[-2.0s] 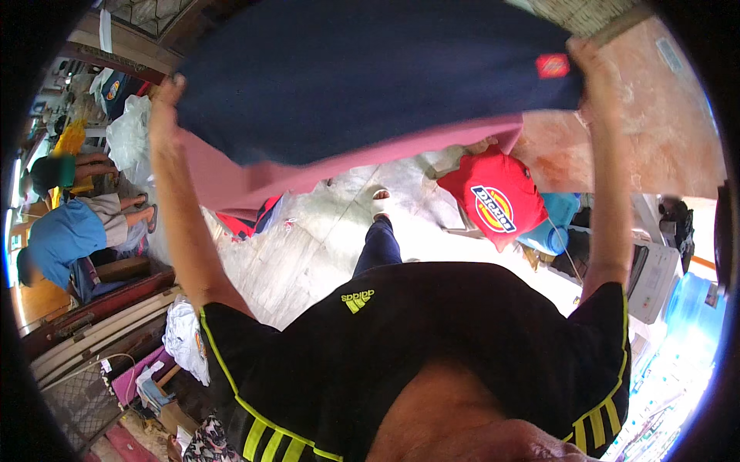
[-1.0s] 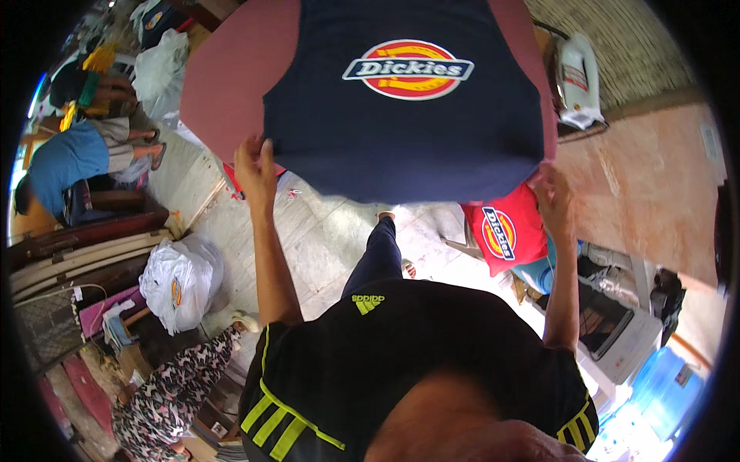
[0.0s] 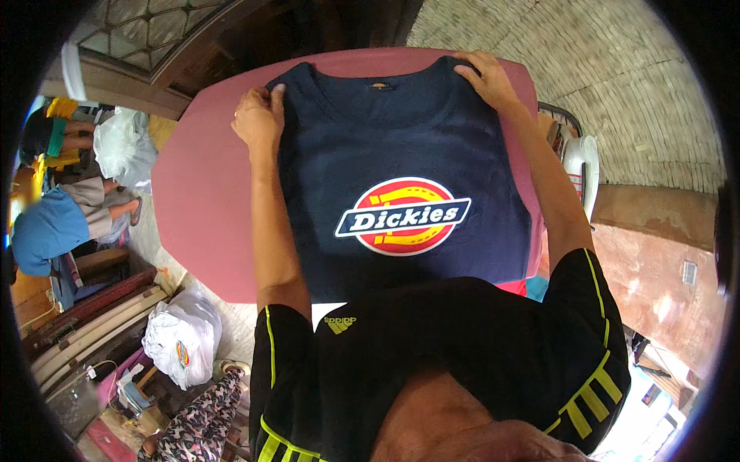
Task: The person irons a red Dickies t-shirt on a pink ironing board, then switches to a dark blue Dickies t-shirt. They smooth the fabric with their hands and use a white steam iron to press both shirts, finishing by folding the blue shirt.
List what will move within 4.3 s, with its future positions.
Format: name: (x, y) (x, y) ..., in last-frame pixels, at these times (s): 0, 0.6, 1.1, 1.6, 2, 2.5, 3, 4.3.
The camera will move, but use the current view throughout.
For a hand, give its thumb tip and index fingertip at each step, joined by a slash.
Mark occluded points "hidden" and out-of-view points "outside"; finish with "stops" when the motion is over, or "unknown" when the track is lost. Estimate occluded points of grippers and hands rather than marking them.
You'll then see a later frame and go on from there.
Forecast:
dark blue Dickies sleeveless shirt: (402, 196) (396, 202) (387, 197) (398, 192) (407, 189) (398, 190) (392, 157) (392, 157)
left hand: (278, 88)/(262, 97) (294, 72)/(284, 69) (253, 154)/(241, 152) (270, 248)/(261, 245) (324, 226)/(307, 202) (334, 126)/(309, 94) (430, 291)/(497, 299) (514, 307)/(527, 301)
right hand: (456, 67)/(456, 54) (459, 59)/(460, 56) (282, 115)/(278, 95) (270, 76)/(275, 71) (306, 121)/(291, 96) (472, 116)/(477, 100) (480, 233)/(460, 257) (525, 318)/(512, 321)

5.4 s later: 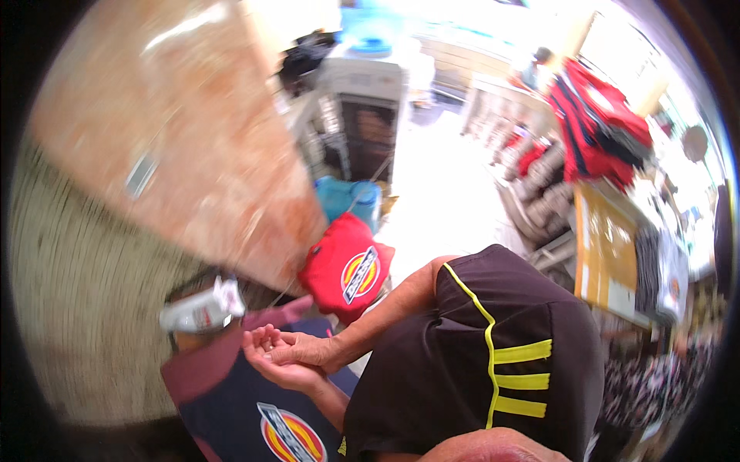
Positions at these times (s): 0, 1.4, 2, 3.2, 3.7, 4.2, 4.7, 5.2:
dark blue Dickies sleeveless shirt: (272, 422) (272, 422) (272, 422) (293, 437) (299, 426) (293, 433) stops
left hand: (249, 364)/(244, 337) (374, 267)/(374, 262) (390, 217)/(416, 207) (294, 375)/(276, 380) (328, 408)/(300, 429) outside outside outside
right hand: (270, 365)/(265, 358) (332, 336)/(330, 341) (358, 154)/(358, 179) (268, 327)/(261, 325) (242, 340)/(233, 336) (240, 344)/(225, 343) (229, 360)/(212, 366) (192, 416)/(188, 423)

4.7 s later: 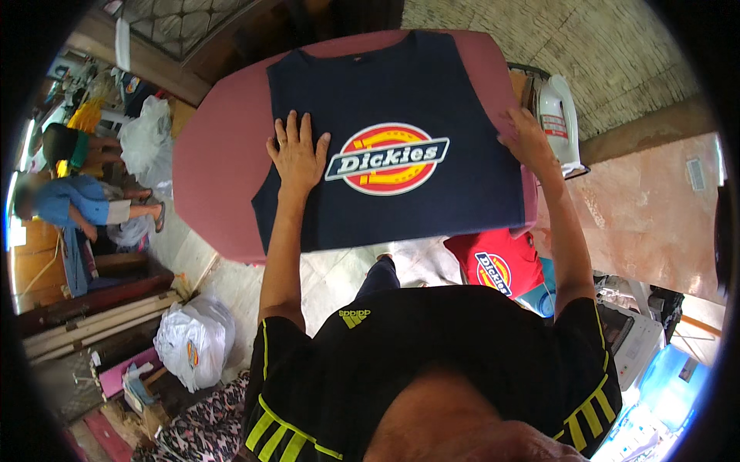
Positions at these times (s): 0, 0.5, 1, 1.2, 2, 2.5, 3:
dark blue Dickies sleeveless shirt: (387, 148) (391, 152) (390, 153) (493, 198) stops
left hand: (326, 133)/(306, 114) (312, 79)/(299, 61) (337, 76)/(324, 56) (461, 135)/(453, 99) (484, 149)/(495, 121) (480, 141)/(486, 112) (555, 281)/(572, 266)
right hand: (502, 130)/(503, 109) (436, 46)/(428, 36) (444, 74)/(439, 56) (473, 86)/(469, 66) (438, 357)/(437, 358) (456, 334)/(457, 331) (413, 382)/(413, 380)

